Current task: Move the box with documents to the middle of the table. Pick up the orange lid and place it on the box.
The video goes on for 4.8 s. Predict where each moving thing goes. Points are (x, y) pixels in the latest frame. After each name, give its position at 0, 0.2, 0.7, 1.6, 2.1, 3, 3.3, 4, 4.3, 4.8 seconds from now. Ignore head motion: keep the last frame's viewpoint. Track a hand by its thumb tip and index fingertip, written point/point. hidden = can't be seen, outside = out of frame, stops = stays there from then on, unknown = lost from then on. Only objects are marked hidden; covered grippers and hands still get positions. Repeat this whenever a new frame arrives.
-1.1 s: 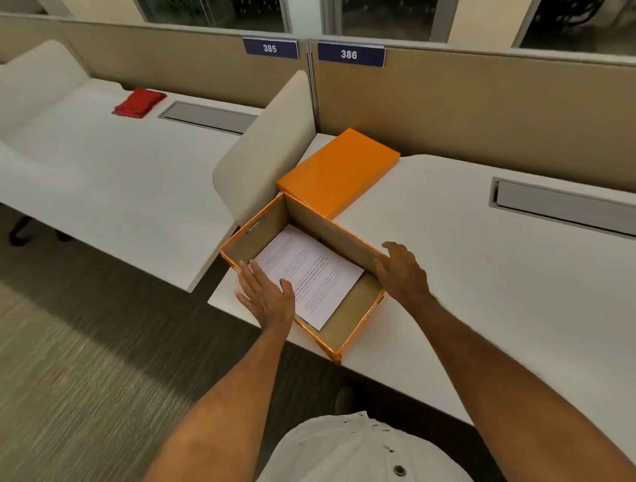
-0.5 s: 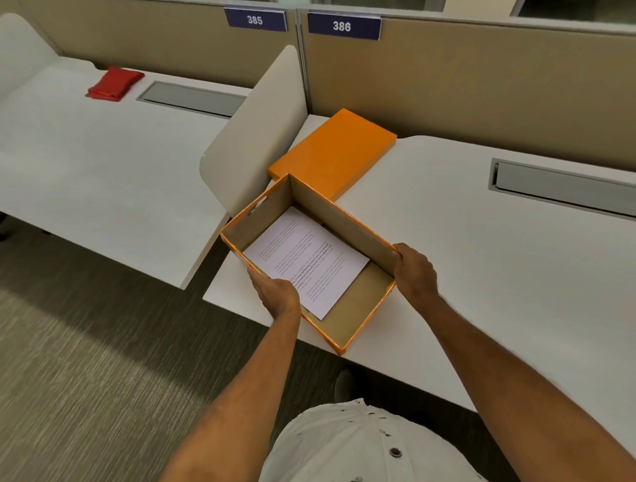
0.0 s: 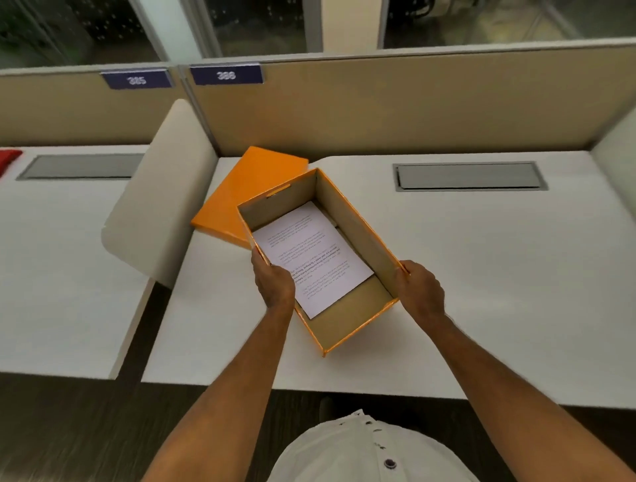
orange cardboard box with documents: (320, 260) (365, 254) (409, 251) (405, 259) (413, 257) stops
glossy orange lid: (243, 189) (243, 189) (243, 189) (243, 189) (243, 189) (243, 189) (254, 186) (264, 189) (273, 180) (335, 175)
left hand: (280, 262)/(263, 245) (326, 239)/(315, 224) (377, 220)/(372, 210) (372, 228)/(362, 216) (335, 241)/(321, 234) (219, 193)/(210, 189) (219, 192)/(210, 189) (227, 197)/(223, 204) (231, 190)/(229, 200) (287, 186)/(282, 191)
right hand: (407, 270)/(403, 280) (445, 282)/(439, 293) (472, 291)/(471, 295) (471, 295)/(472, 291) (422, 254)/(429, 235) (266, 211)/(278, 199) (270, 205)/(283, 202) (287, 197)/(285, 193) (306, 191)/(314, 187) (391, 191)/(392, 181)

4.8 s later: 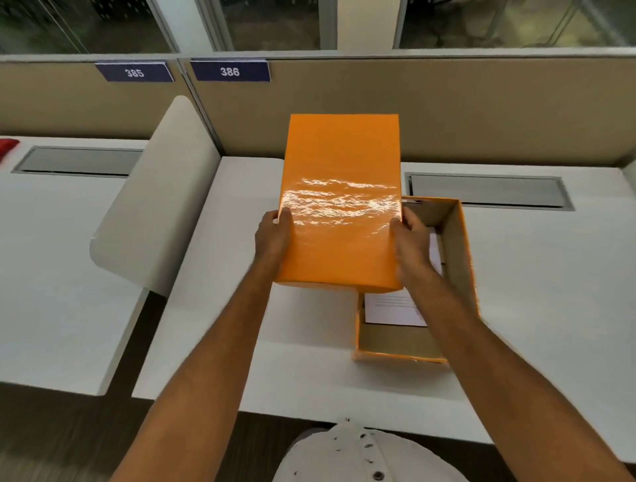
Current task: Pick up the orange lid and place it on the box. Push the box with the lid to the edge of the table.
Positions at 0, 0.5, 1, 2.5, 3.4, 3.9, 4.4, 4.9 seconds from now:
orange cardboard box with documents: (422, 283) (422, 283) (422, 283) (405, 363) (563, 307) (623, 271) (629, 264) outside
glossy orange lid: (341, 199) (427, 255) (425, 279) (420, 276) (584, 220) (635, 192) stops
left hand: (287, 209)/(282, 212) (372, 262)/(363, 261) (374, 286)/(362, 283) (369, 280)/(366, 279) (538, 218)/(543, 222) (589, 191)/(577, 194) (588, 191)/(572, 195) (589, 191)/(564, 192)
right hand: (402, 220)/(403, 207) (503, 279)/(492, 264) (491, 299)/(489, 286) (479, 295)/(481, 290) outside outside outside outside

